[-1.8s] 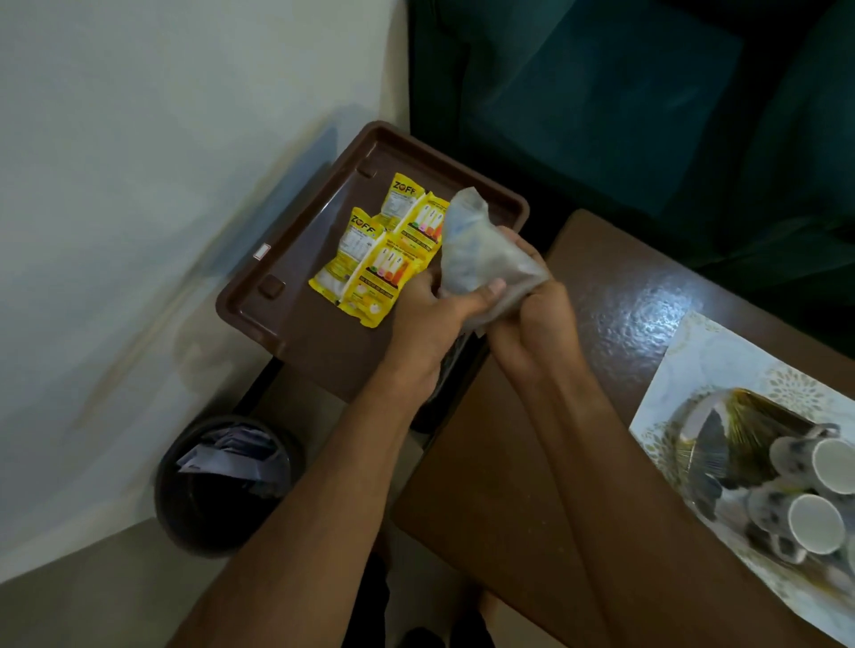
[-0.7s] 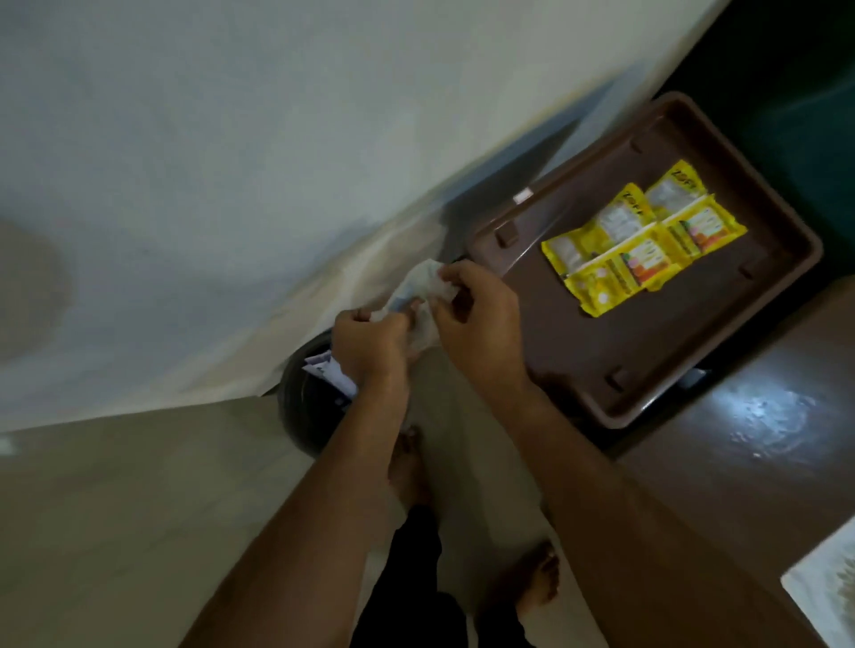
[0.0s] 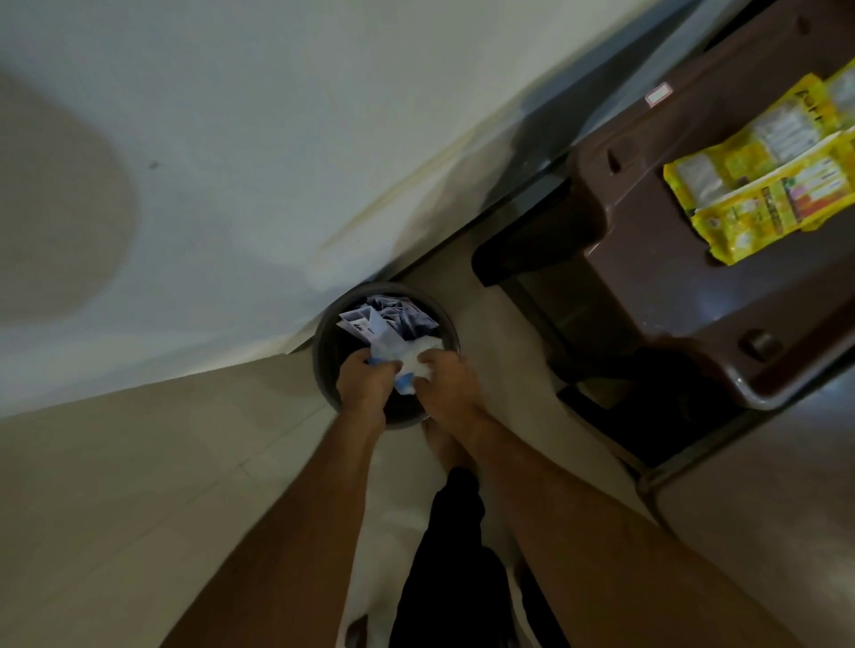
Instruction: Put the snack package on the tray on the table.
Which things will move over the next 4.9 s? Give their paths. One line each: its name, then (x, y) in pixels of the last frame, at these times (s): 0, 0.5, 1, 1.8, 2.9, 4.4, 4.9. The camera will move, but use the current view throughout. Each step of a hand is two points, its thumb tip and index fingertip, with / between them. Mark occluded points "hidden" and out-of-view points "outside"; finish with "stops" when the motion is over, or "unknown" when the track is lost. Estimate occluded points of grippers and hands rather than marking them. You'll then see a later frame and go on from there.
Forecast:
crumpled translucent plastic bag: (407, 361) (397, 358) (373, 354) stops
yellow Zoff soya chunks packet: (764, 174) (764, 174) (764, 174) (811, 156) (843, 113) (786, 136) (786, 136)
yellow Zoff soya chunks packet: (842, 114) (842, 114) (842, 114) (842, 114) (842, 114) outside (835, 203)
left hand: (397, 366)/(384, 363) (403, 369)/(398, 370) (550, 284)/(528, 234) (801, 222)/(802, 163) (841, 68)/(837, 87) outside outside
right hand: (421, 380)/(423, 362) (443, 396)/(434, 387) (543, 335)/(552, 253) outside outside outside outside

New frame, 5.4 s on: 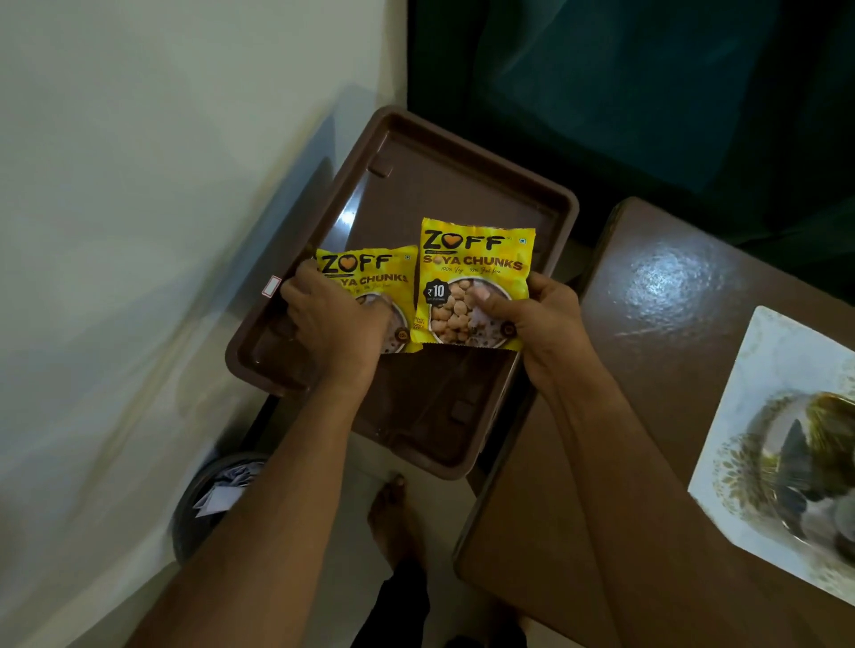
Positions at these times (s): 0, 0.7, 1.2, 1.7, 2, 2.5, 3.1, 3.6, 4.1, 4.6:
yellow Zoff soya chunks packet: (370, 297) (398, 314) (577, 372) (830, 466) outside outside outside outside outside outside
yellow Zoff soya chunks packet: (473, 285) (522, 296) (677, 364) outside outside outside outside outside outside outside
left hand: (387, 299)/(322, 270) (414, 309)/(385, 286) (592, 370)/(537, 318) (802, 464)/(752, 400) outside outside (849, 464)/(834, 434) (834, 456)/(836, 436) (821, 447)/(808, 426) (816, 443)/(791, 429)
right hand: (475, 299)/(487, 283) (518, 316)/(526, 293) (697, 356)/(694, 349) outside outside outside outside outside outside outside

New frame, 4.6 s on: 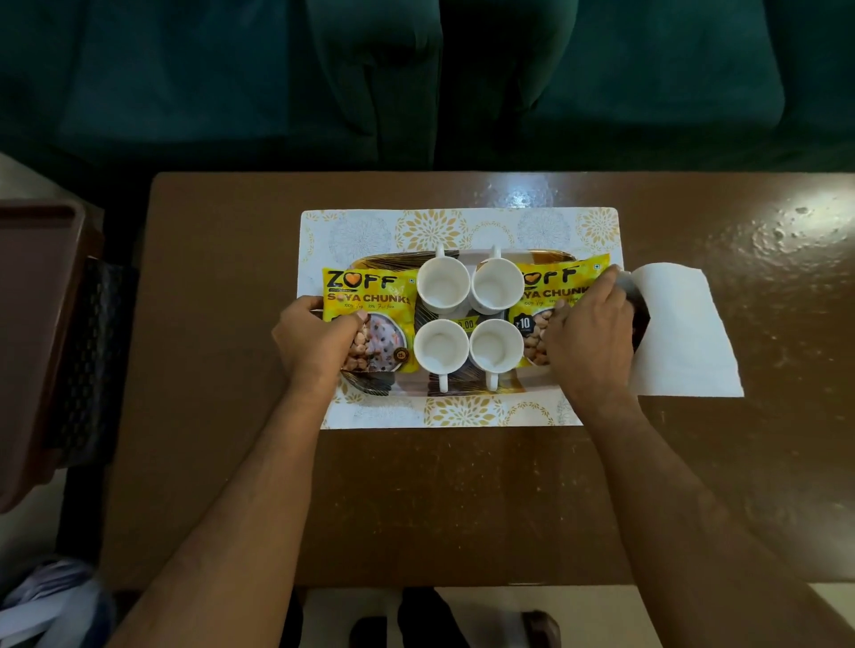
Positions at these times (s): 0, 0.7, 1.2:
yellow Zoff soya chunks packet: (370, 319) (343, 323) (345, 323)
yellow Zoff soya chunks packet: (554, 309) (529, 314) (528, 314)
left hand: (360, 309)/(343, 307) (333, 316)/(320, 318) (334, 320)/(300, 301)
right hand: (566, 303)/(622, 269) (538, 305)/(586, 270) (536, 305)/(578, 270)

